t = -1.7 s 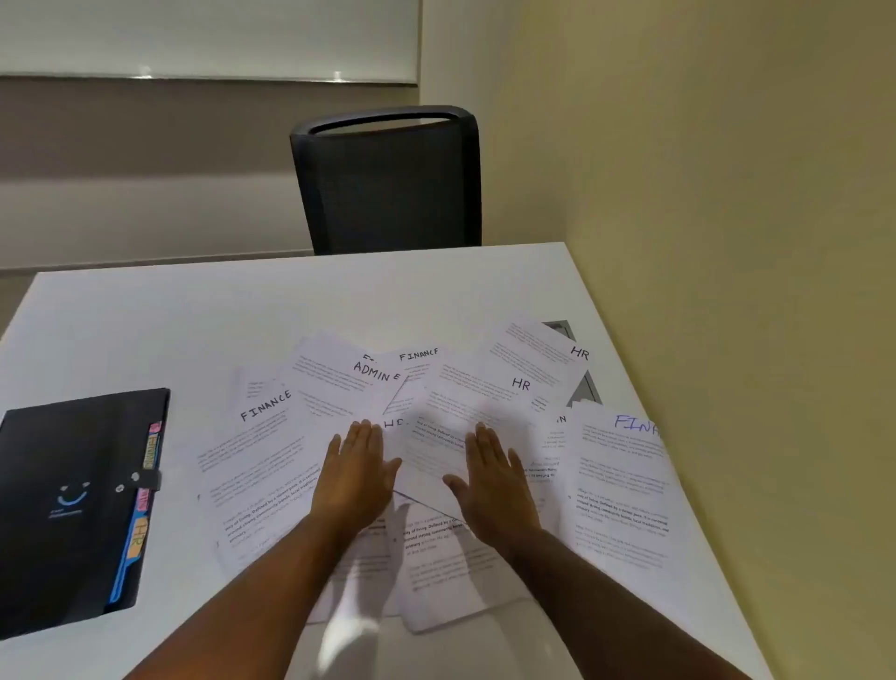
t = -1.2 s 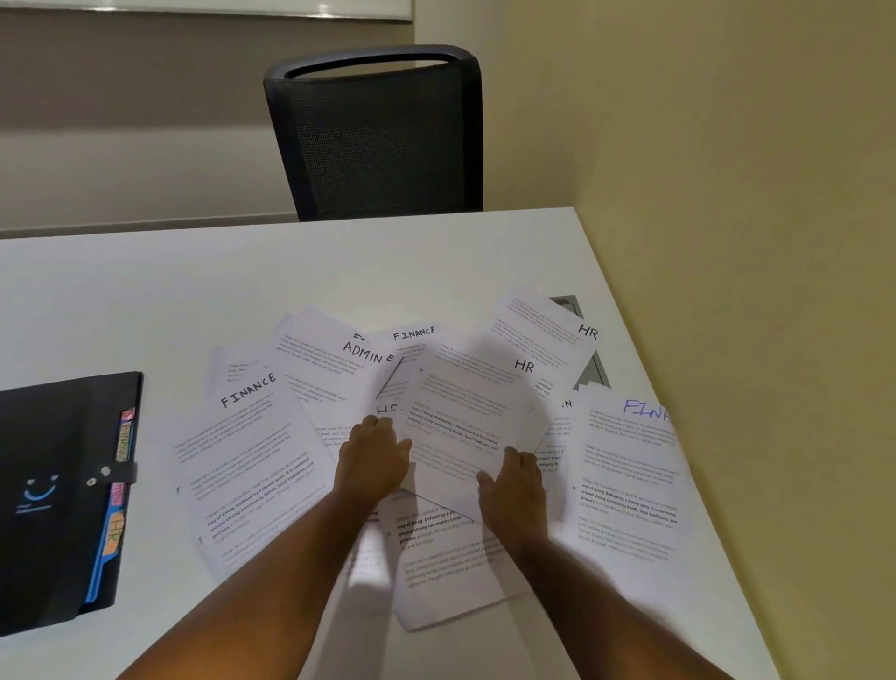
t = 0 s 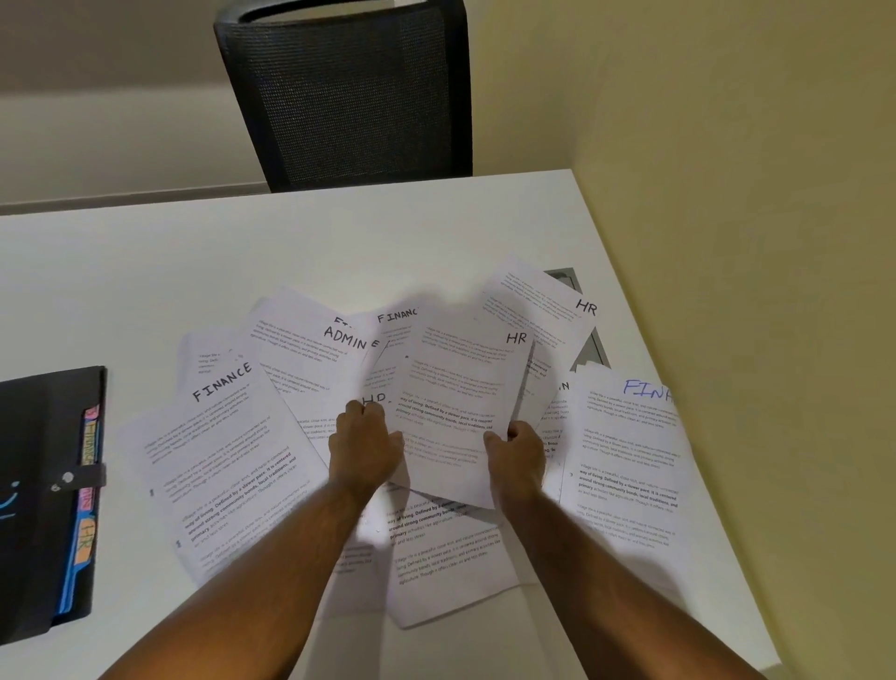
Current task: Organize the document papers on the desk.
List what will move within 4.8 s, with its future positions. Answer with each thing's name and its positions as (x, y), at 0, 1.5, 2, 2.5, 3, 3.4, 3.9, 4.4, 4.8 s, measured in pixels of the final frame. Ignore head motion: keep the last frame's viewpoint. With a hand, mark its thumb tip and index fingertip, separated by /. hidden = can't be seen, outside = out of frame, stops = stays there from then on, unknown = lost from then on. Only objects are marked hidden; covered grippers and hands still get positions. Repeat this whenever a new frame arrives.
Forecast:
paper sheet with black HR heading: (455, 404) (413, 436) (422, 445) (420, 449) (421, 459) (420, 467) (371, 489) hidden hidden
paper sheet with black HR heading: (536, 325) (525, 341) (521, 340) (517, 334) (547, 290) (560, 294) (457, 449) (436, 492) (397, 464)
left hand: (398, 431)/(383, 419) (369, 439)/(367, 426) (382, 445)/(381, 431) (380, 445)/(381, 435) (372, 448)/(383, 452) (374, 465)/(384, 461) (372, 463)/(384, 480) (381, 466)/(388, 474) (337, 462)/(343, 463)
right hand: (490, 434)/(496, 428) (513, 422)/(541, 423) (500, 412)/(547, 418) (521, 406)/(529, 401) (591, 370)/(589, 361) (591, 384)/(592, 372) (528, 526)/(517, 524) (510, 558)/(499, 555) (509, 530)/(505, 549)

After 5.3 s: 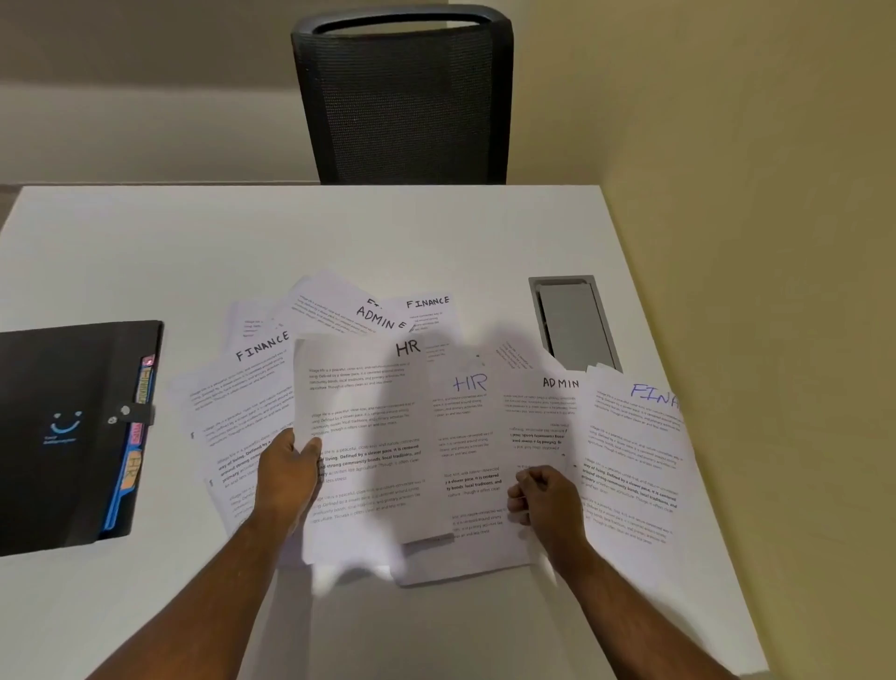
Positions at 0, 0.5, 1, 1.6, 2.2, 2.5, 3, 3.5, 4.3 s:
paper sheet with black HR heading: (372, 442) (370, 461) (375, 477) (370, 496) (352, 516) (314, 536) hidden hidden hidden
paper sheet with blue HR heading: (473, 470) (473, 470) (465, 463) (506, 439) (460, 510) (391, 556) (344, 553) (289, 528) (268, 521)
left hand: (316, 441)/(320, 441) (315, 459)/(319, 459) (319, 475)/(325, 477) (315, 487)/(321, 502) (316, 501)/(322, 510) (320, 512)/(328, 517) (300, 518)/(303, 515) (239, 510)/(255, 511) (229, 511)/(242, 511)
right hand: (523, 481)/(518, 486) (471, 481)/(520, 460) (475, 481)/(519, 456) (567, 434)/(564, 436) (523, 499)/(522, 504) (463, 533)/(460, 533) (419, 528)/(419, 533) (427, 427)/(428, 443) (379, 413)/(418, 400)

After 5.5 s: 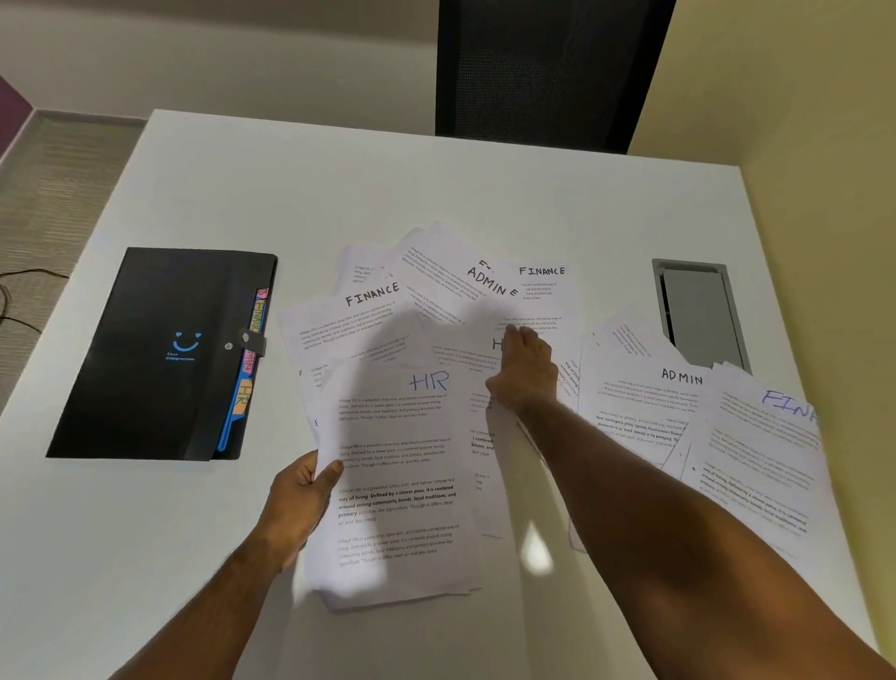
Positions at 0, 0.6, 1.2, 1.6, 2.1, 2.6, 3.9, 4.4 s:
paper sheet with blue HR heading: (393, 474) (393, 474) (397, 471) (407, 467) (389, 465) hidden (561, 336) (551, 364)
paper sheet with black HR heading: (479, 421) (480, 418) (491, 402) (555, 361) (525, 457) (433, 483) (550, 437) (544, 425)
left hand: (340, 460)/(348, 460) (339, 460)/(349, 460) (343, 454)/(354, 455) (351, 448)/(367, 451) (365, 442)/(376, 449) (380, 441)/(381, 441) (443, 391)/(454, 360) (446, 412)/(451, 382)
right hand: (495, 381)/(510, 331) (496, 381)/(512, 336) (521, 350)/(522, 345) (610, 278)/(620, 288) (564, 367)/(567, 362) (490, 405)/(490, 403) (581, 440)/(580, 405) (567, 458)/(570, 425)

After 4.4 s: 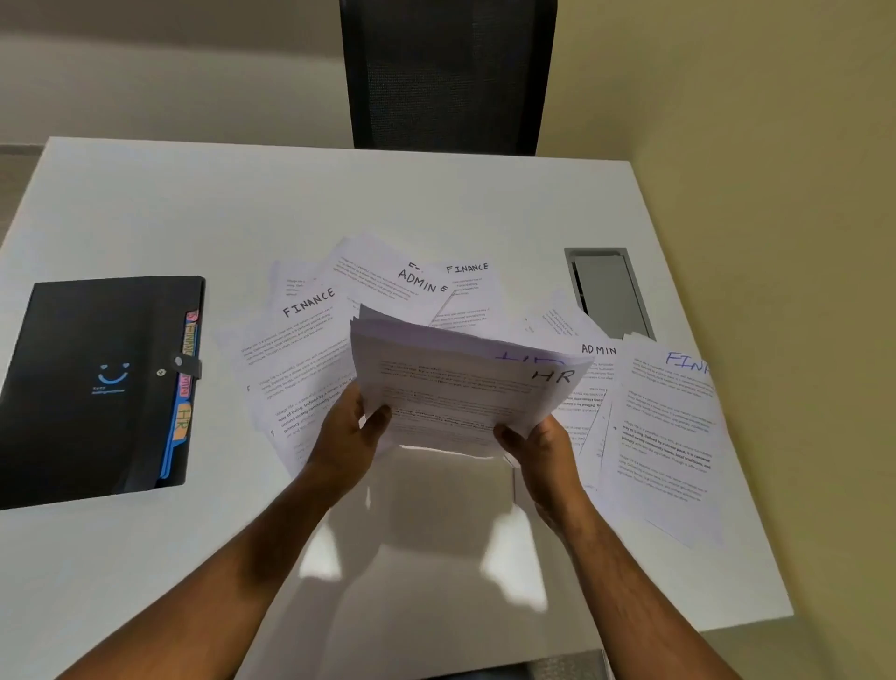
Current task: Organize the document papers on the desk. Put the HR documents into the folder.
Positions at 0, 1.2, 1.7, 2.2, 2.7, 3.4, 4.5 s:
paper sheet with black HR heading: (455, 395) (343, 375) (306, 361) (271, 356) (270, 361) (267, 363) (267, 368)
black expanding folder with blue smiley: (98, 384) (98, 384) (102, 380) (94, 379) (95, 384) (90, 382) (79, 383)
left hand: (385, 406)/(387, 378) (169, 381)/(165, 368) (200, 366)/(205, 354) (216, 385)/(187, 348) (182, 416)/(118, 375) (153, 412)/(136, 357) (133, 436)/(127, 381)
right hand: (500, 432)/(498, 401) (394, 405)/(382, 389) (360, 390)/(343, 374) (329, 374)/(313, 371) (329, 376)/(314, 373) (329, 383)/(313, 378) (327, 386)/(309, 383)

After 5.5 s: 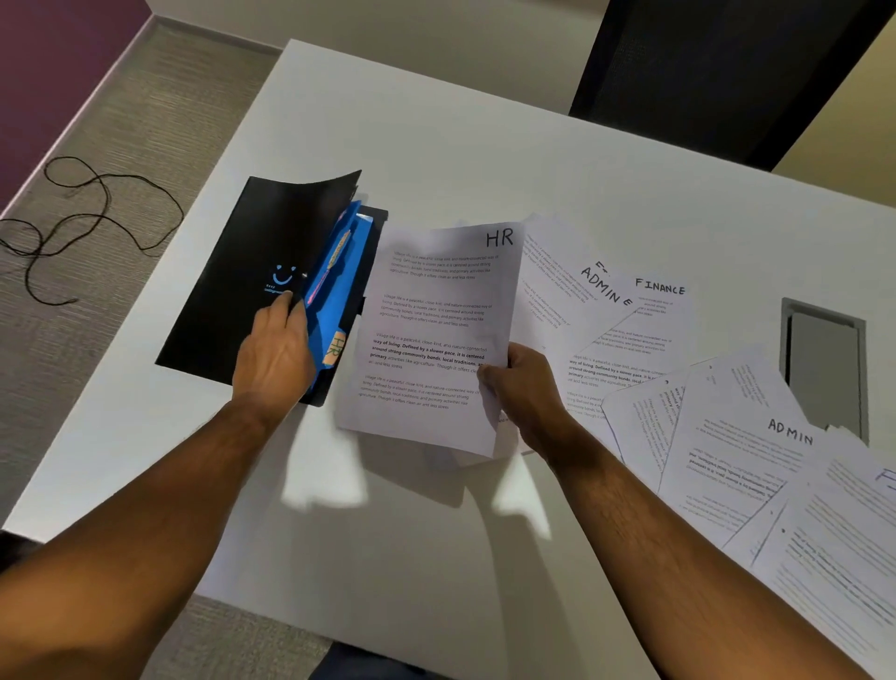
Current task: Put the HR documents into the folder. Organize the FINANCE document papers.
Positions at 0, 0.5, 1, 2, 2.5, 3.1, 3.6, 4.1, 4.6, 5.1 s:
paper sheet with black HR heading: (434, 336) (395, 303) (378, 298) (356, 279) (359, 262) (362, 242) hidden hidden hidden hidden
black expanding folder with blue smiley: (272, 286) (275, 278) (283, 286) (291, 282) (320, 279) (319, 286) (284, 297) (274, 298) stops
left hand: (297, 356)/(294, 308) (303, 342)/(308, 281) (311, 329)/(307, 300) (315, 324)/(314, 282) (314, 321)/(327, 273) (325, 331)/(325, 292) (315, 369)/(319, 319) (320, 380)/(328, 358) (440, 425)/(442, 409) (577, 478)/(586, 471)
right hand: (488, 376)/(474, 362) (450, 315)/(447, 313) (423, 257)/(430, 243) (361, 303)/(366, 295) unknown

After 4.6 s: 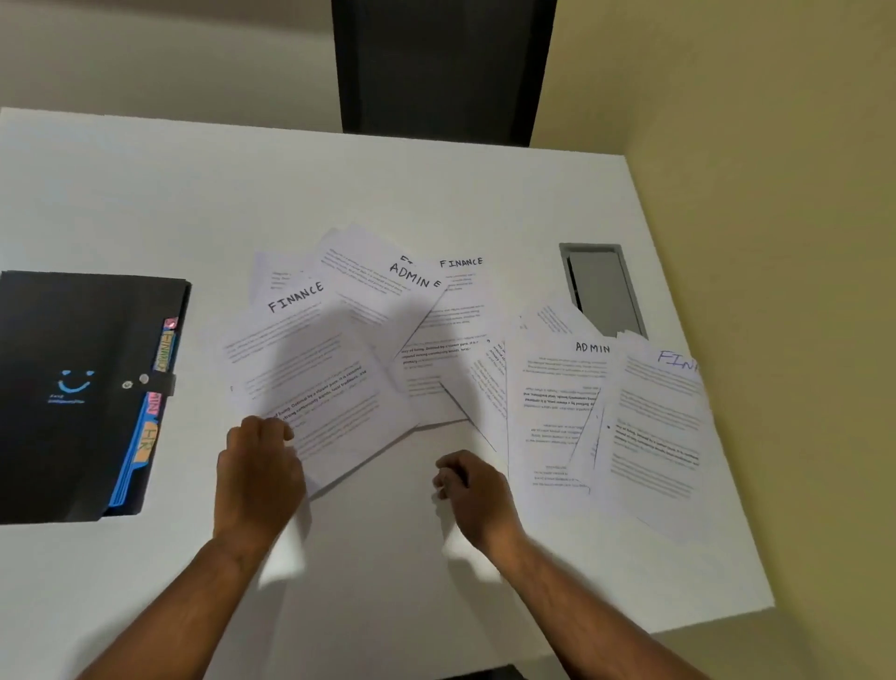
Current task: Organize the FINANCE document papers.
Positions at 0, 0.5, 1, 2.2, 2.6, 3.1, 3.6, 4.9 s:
paper sheet with blue FINANCE heading: (655, 432) (655, 432) (649, 428) (613, 434) (549, 433) (510, 452) (469, 468) (276, 495)
left hand: (288, 457)/(284, 441) (432, 454)/(437, 444) (559, 456)/(561, 438) (609, 417)/(606, 428) (531, 443)/(535, 428) (481, 461)/(486, 460) (436, 470)/(440, 480) (235, 510)/(228, 507)
right hand: (454, 476)/(439, 476) (584, 474)/(602, 470) (585, 475)/(622, 470) (604, 494)/(609, 480) (642, 474)/(651, 475) (612, 478)/(667, 470) (555, 445)/(571, 427) (366, 411)/(406, 372)

